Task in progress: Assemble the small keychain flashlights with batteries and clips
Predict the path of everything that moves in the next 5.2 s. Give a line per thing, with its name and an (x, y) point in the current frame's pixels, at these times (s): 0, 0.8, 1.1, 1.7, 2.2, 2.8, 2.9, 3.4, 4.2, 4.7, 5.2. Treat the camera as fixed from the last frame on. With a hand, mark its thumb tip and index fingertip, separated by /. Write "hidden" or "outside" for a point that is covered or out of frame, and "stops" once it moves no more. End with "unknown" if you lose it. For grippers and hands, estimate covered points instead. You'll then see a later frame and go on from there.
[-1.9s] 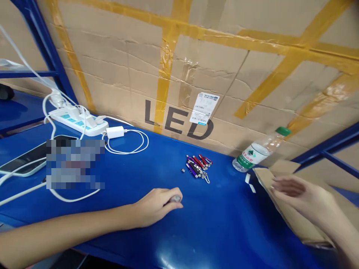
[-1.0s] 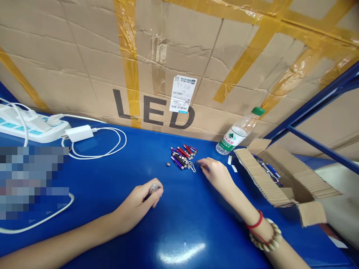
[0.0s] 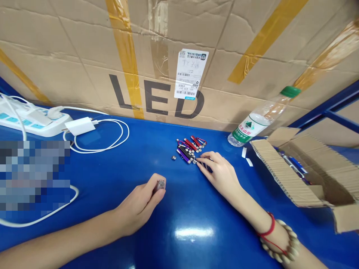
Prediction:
silver flashlight body: (160, 185) (170, 195) (170, 196) (167, 186) (166, 188) (166, 187) (166, 187) (162, 181) (167, 191) (162, 186) (158, 187)
silver button battery: (195, 161) (176, 195) (176, 196) hidden hidden hidden hidden hidden hidden hidden hidden
silver button battery: hidden (194, 164) (194, 164) (194, 164) (194, 164) (194, 164) (194, 164) (195, 164) (164, 193) hidden hidden
left hand: (162, 187)/(160, 195) (172, 195)/(177, 198) (172, 198)/(177, 200) (167, 189)/(172, 191) (167, 191)/(172, 192) (166, 190)/(172, 192) (166, 189)/(171, 191) (163, 183)/(170, 185) (167, 194)/(174, 195) (161, 188)/(168, 189) (160, 188)/(163, 190)
right hand: (199, 163)/(197, 160) (183, 201)/(179, 199) (181, 203)/(177, 202) (194, 173)/(193, 164) (197, 166)/(197, 156) (195, 168)/(196, 156) (196, 168)/(196, 158) (200, 163)/(198, 163) (173, 193)/(172, 194) (185, 177)/(181, 173) (193, 168)/(190, 165)

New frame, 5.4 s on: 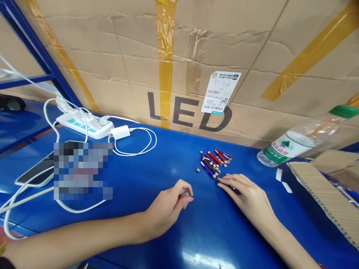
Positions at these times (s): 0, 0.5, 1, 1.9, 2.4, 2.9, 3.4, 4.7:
silver flashlight body: (185, 194) (187, 193) (189, 191) (191, 194) (193, 195) (192, 194) (191, 195) (184, 185)
small metal end cap: (217, 179) (213, 184) (210, 194) (207, 194) (221, 193) hidden hidden hidden
left hand: (188, 195)/(189, 196) (189, 196)/(192, 192) (189, 192)/(197, 191) (190, 195)/(196, 194) (191, 196)/(197, 195) (191, 197)/(196, 193) (192, 197)/(195, 194) (186, 186)/(192, 186)
right hand: (221, 183)/(218, 182) (216, 186)/(214, 184) (211, 198)/(211, 199) (209, 198)/(205, 193) (212, 195)/(212, 191) (214, 189)/(210, 196) (218, 183)/(210, 188) (188, 172)/(186, 171)

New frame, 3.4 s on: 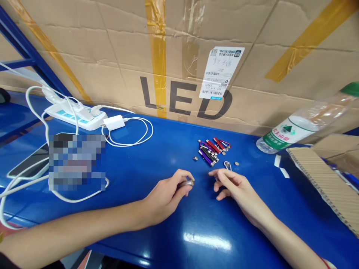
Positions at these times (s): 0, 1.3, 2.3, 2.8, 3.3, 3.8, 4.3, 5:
silver flashlight body: (187, 183) (180, 174) (177, 161) (179, 163) (178, 164) (179, 169) (182, 168) (178, 166)
small metal end cap: hidden hidden (183, 157) (184, 158) (182, 162) (184, 165) (186, 165) (179, 167)
left hand: (188, 185)/(192, 182) (183, 175)/(189, 175) (177, 162)/(184, 161) (179, 164)/(188, 160) (178, 164)/(184, 166) (179, 168)/(178, 174) (181, 170)/(191, 166) (177, 167)/(186, 166)
right hand: (215, 171)/(207, 176) (184, 160)/(183, 159) (185, 159)/(183, 159) (185, 162)/(186, 164) (184, 166)/(183, 169) (182, 170)/(190, 174) (185, 167)/(195, 170) (185, 168)/(182, 166)

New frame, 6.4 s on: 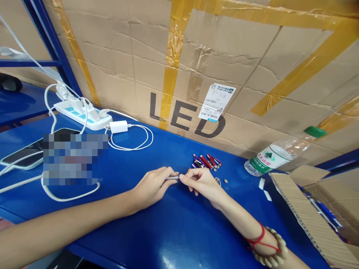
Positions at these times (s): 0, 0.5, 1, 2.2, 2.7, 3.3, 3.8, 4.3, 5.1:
silver flashlight body: (173, 178) (171, 171) (173, 169) (175, 169) (176, 170) (174, 172) stops
small metal end cap: (179, 177) (202, 172) (197, 179) (198, 179) (198, 179) (198, 179) (198, 179) (198, 179) hidden
left hand: (175, 179)/(177, 180) (177, 172)/(182, 168) (181, 167)/(186, 169) (180, 169)/(182, 175) (181, 169)/(183, 176) (179, 170)/(184, 177) (179, 170)/(184, 178) (180, 170)/(184, 177) (181, 173)/(185, 176)
right hand: (176, 180)/(184, 185) (202, 170)/(206, 173) (200, 177)/(199, 175) (218, 165)/(211, 165) (210, 167)/(205, 167) (190, 173)/(185, 175) (191, 171)/(186, 171) (194, 166)/(189, 164) (186, 166)/(181, 166)

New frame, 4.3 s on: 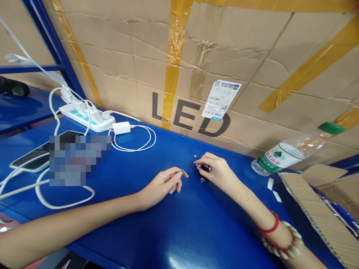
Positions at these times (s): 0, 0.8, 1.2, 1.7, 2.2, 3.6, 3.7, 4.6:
silver flashlight body: (179, 173) (180, 175) (180, 177) (181, 177) (180, 176) (181, 180) (181, 181) (178, 185)
small metal end cap: (197, 165) (192, 169) (186, 174) (187, 174) (188, 170) (187, 180) (187, 181) (187, 186)
left hand: (184, 171)/(189, 178) (185, 174)/(189, 177) (185, 177)/(185, 185) (185, 178)/(184, 188) (185, 176)/(186, 182) (184, 180)/(181, 191) (183, 181)/(185, 189) (181, 187)/(182, 190)
right hand: (198, 166)/(193, 165) (190, 167)/(185, 166) (186, 177)/(187, 174) (186, 176)/(183, 170) (189, 171)/(184, 167) (190, 183)/(186, 178) (192, 182)/(186, 179) (190, 183)/(190, 191)

